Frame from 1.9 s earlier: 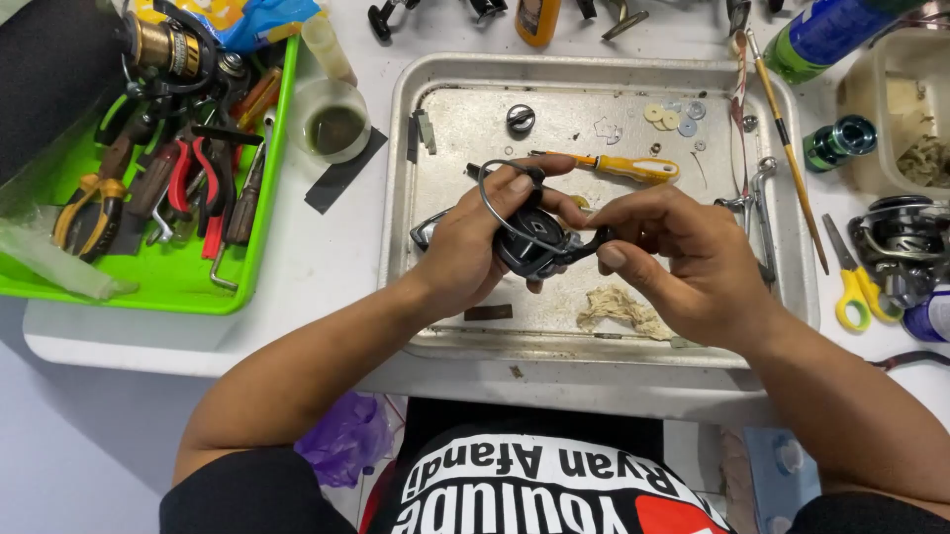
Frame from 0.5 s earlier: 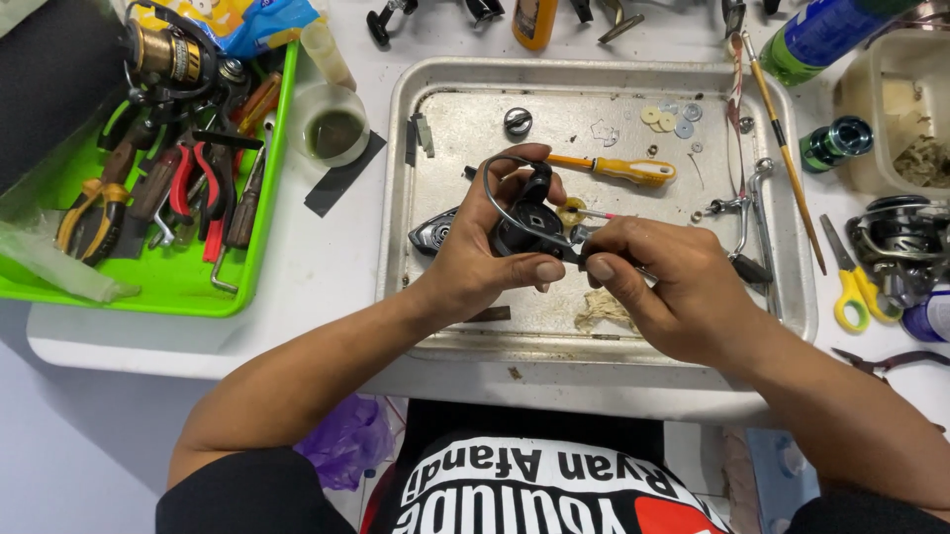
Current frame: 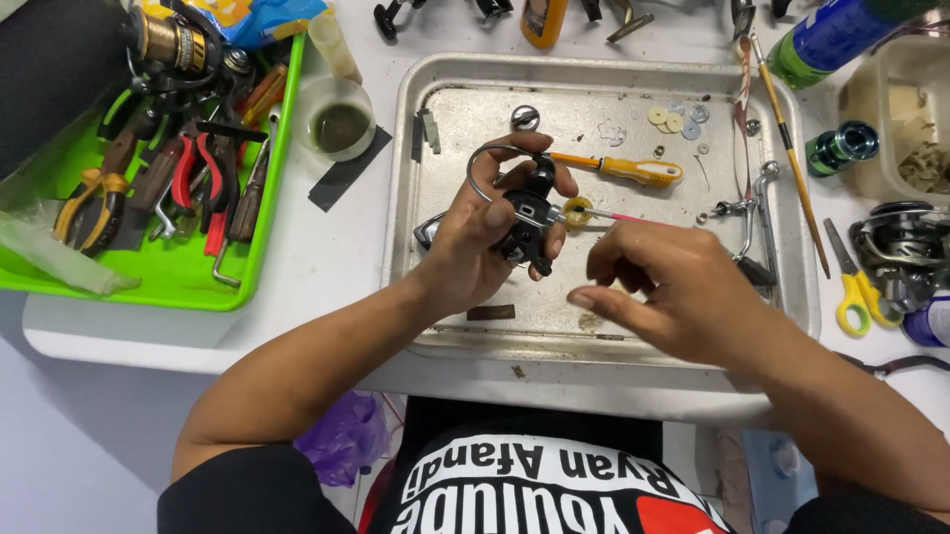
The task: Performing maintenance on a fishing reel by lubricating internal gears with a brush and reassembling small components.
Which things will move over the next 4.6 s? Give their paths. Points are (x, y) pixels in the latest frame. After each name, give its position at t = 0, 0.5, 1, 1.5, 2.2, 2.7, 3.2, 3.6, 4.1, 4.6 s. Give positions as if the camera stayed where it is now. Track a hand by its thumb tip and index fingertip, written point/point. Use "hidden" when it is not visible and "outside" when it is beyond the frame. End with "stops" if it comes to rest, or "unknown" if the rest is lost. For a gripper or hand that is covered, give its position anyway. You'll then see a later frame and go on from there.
black reel rotor with bail wire: (524, 227) (508, 218) (506, 224) (500, 219) (502, 216) (503, 221) (531, 254) stops
pink-handled brush: (622, 218) (623, 217) (633, 191) (668, 155) (619, 196) (634, 184) (732, 208) (718, 216) (688, 251) (692, 263)
left hand: (503, 208)/(542, 149) (472, 174)/(528, 145) (470, 177)/(522, 151) (460, 158)/(507, 150) (460, 160)/(511, 143) (471, 160)/(513, 150) (525, 186)/(556, 192) (529, 188)/(565, 206) (515, 183)/(555, 193) (527, 194)/(547, 187)
right hand: (573, 298)/(599, 282) (628, 228)/(630, 206) (633, 219)/(634, 175) (645, 170)/(629, 171) (602, 214)/(585, 201) (615, 199)/(607, 192) (717, 221)/(697, 200) (699, 230)/(683, 205) (664, 251)/(661, 221) (675, 261)/(676, 234)

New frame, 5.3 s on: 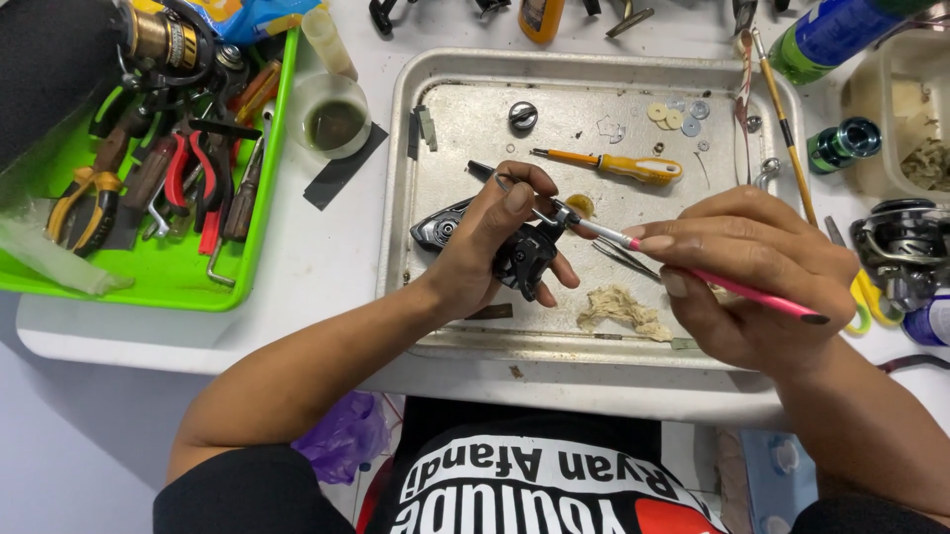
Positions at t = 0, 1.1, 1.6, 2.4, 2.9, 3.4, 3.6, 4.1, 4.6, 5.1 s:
black reel rotor with bail wire: (527, 257) (524, 248) (527, 260) (529, 255) (530, 256) (531, 254) (532, 254) (537, 261) (536, 274) (533, 268)
pink-handled brush: (695, 271) (680, 286) (699, 265) (683, 298) (616, 309) (612, 314) (646, 320) (659, 313) (722, 225) (695, 275)
left hand: (522, 192)/(547, 192) (527, 188)/(531, 182) (524, 191)/(556, 197) (523, 186)/(550, 199) (519, 178)/(548, 197) (531, 185)/(534, 194) (537, 192)/(534, 192) (556, 211)/(533, 188) (537, 198)/(572, 221) (529, 183)/(572, 214)
right hand: (664, 265)/(664, 240) (656, 276)/(645, 258) (675, 251)/(670, 234) (662, 289)/(653, 268) (604, 307)/(598, 288) (596, 303)/(589, 293) (624, 310)/(615, 287) (632, 318)/(628, 282) (712, 230)/(684, 221) (674, 263)/(664, 249)

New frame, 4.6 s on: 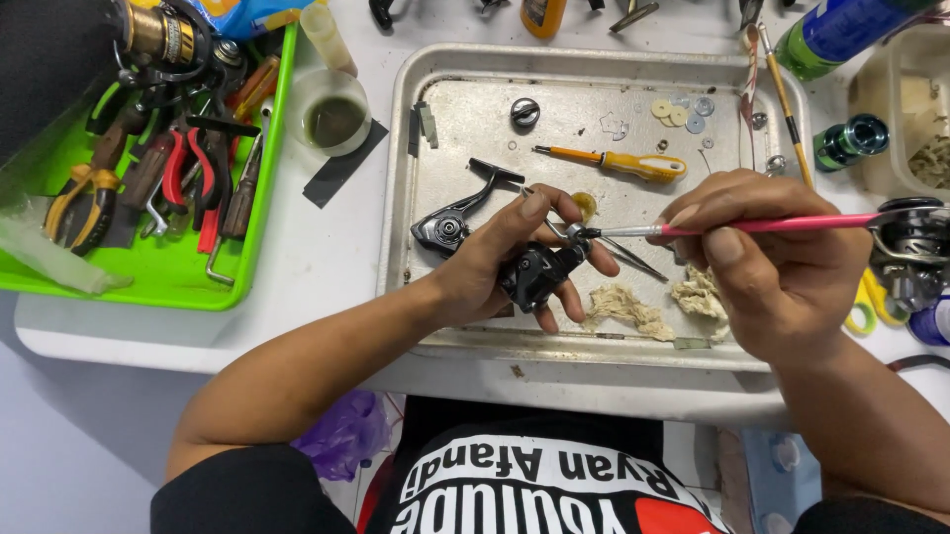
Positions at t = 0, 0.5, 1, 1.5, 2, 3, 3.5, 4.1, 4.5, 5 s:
pink-handled brush: (727, 225) (699, 277) (682, 293) (655, 303) (674, 297) (633, 315) (628, 312) (706, 295) (701, 286) (684, 281)
left hand: (539, 197)/(574, 221) (530, 182)/(574, 213) (527, 180)/(563, 213) (526, 182)/(564, 213) (530, 181)/(572, 215) (527, 177)/(583, 228) (528, 178)/(584, 233) (540, 184)/(612, 267) (546, 191)/(622, 282) (539, 180)/(601, 254)
right hand: (717, 231)/(689, 221) (678, 265)/(668, 250) (657, 290)/(656, 263) (638, 298)/(636, 269) (655, 281)/(646, 253) (630, 305)/(607, 284) (623, 306)/(605, 283) (683, 280)/(662, 264) (675, 271)/(653, 254) (660, 273)/(645, 251)

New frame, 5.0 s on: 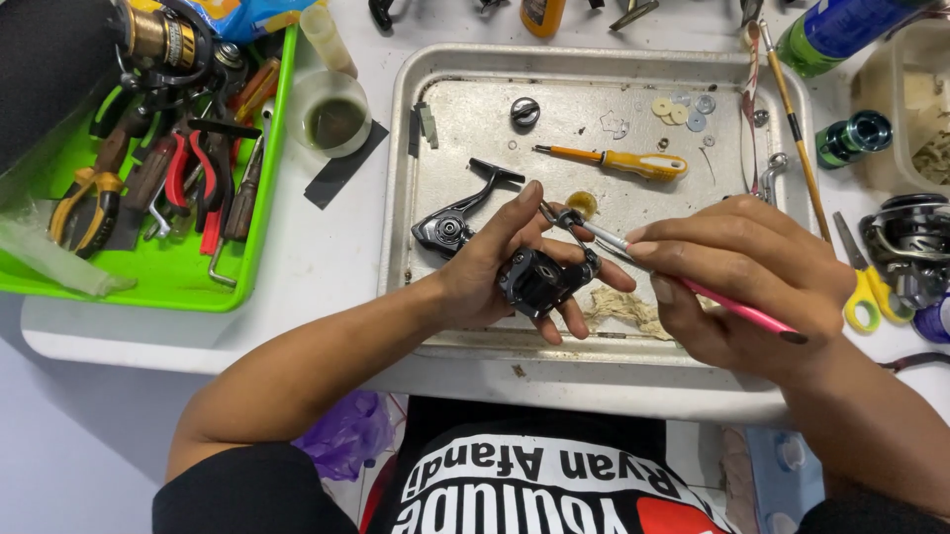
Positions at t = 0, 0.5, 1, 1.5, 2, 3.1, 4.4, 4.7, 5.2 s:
black reel rotor with bail wire: (540, 280) (539, 279) (536, 277) (490, 206) (473, 190) (477, 191) (525, 276) (527, 281) (525, 285)
pink-handled brush: (684, 280) (688, 293) (704, 266) (721, 129) (662, 151) (641, 206) stops
small metal line roller ring: (705, 214) (705, 214) (705, 214) (705, 214) (705, 214) hidden (636, 220) (643, 237) (646, 252)
left hand: (538, 180)/(601, 253) (534, 181)/(584, 241) (529, 181)/(582, 240) (445, 110)/(531, 151) (417, 99)/(501, 122) (430, 103)/(496, 119) (494, 232)/(555, 207) (490, 239)/(560, 209) (476, 251)/(552, 223)
right hand: (660, 273)/(644, 251) (671, 266)/(645, 266) (690, 239)/(658, 245) (725, 137)/(696, 94) (682, 164)/(653, 143) (720, 210)/(717, 190) (625, 220)/(646, 209) (639, 232)/(655, 218) (642, 247)/(659, 233)

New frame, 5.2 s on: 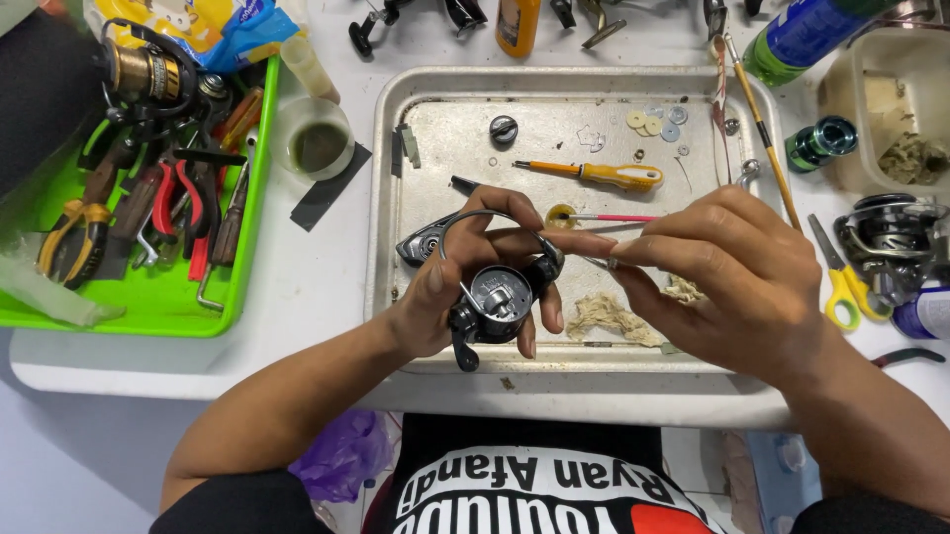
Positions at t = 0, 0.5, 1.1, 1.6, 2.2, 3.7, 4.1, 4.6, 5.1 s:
black reel rotor with bail wire: (496, 300) (497, 298) (492, 304) (491, 306) (487, 300) (511, 273) (527, 292) stops
small metal line roller ring: (612, 263) (611, 266) (612, 270) (613, 268) (627, 251) (574, 276) (570, 270) stops
left hand: (442, 269)/(522, 238) (446, 267)/(525, 236) (429, 282)/(526, 231) (432, 283)/(528, 231) (433, 277)/(519, 227) (544, 278)/(518, 217) (535, 254)/(535, 228) (538, 249)/(531, 225) (544, 249)/(531, 228)
right hand: (611, 257)/(626, 244) (609, 265)/(625, 254) (613, 267)/(630, 261) (612, 257)/(625, 250) (630, 267)/(634, 235) (577, 279)/(585, 262) (573, 280)/(580, 250) (569, 271)/(587, 249) (570, 278)/(591, 255)

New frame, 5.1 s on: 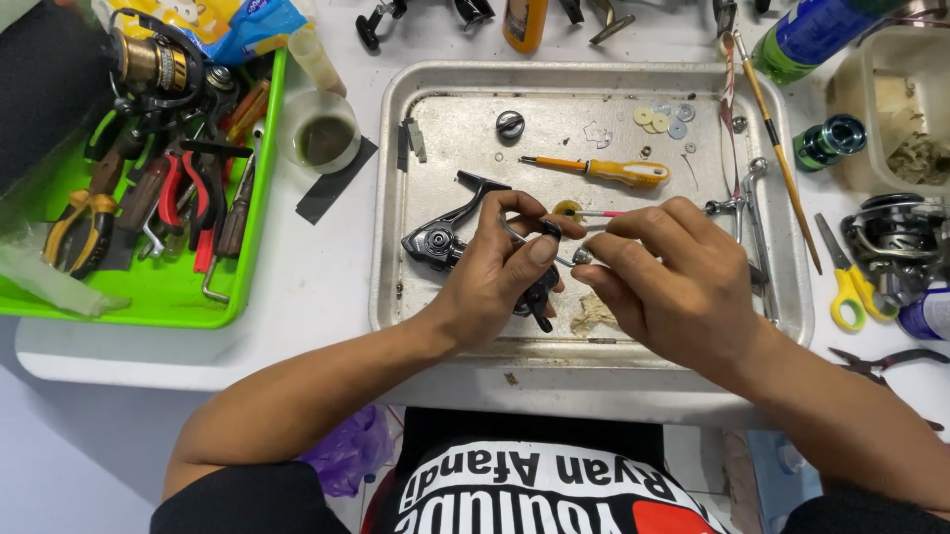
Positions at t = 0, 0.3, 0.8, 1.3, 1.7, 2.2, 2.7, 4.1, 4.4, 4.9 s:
black reel rotor with bail wire: (536, 283) (522, 274) (515, 272) (520, 268) (552, 281) (548, 284) (542, 276) stops
pink-handled brush: (610, 214) (610, 214) (610, 214) (610, 214) (610, 214) (610, 214) (610, 214) (616, 215) (615, 192) (689, 218)
small metal line roller ring: (580, 258) (609, 248) (654, 234) (642, 210) (656, 195) (632, 209) (625, 216) (543, 229) (548, 233) (539, 226)
left hand: (552, 243)/(537, 222) (505, 200)/(546, 206) (492, 197)/(545, 209) (518, 233)/(542, 197) (585, 322)/(560, 245) (576, 327)/(561, 265) (546, 322)/(557, 204) (546, 232)/(538, 218) (551, 239)/(541, 222) (541, 238)/(528, 227)
right hand: (577, 272)/(599, 249) (606, 257)/(609, 229) (665, 248)/(629, 241) (646, 222)/(630, 206) (656, 209)/(647, 193) (630, 220)/(619, 205) (622, 228)/(608, 214) (619, 228)/(626, 206) (626, 210)/(624, 196) (699, 241)/(680, 211)

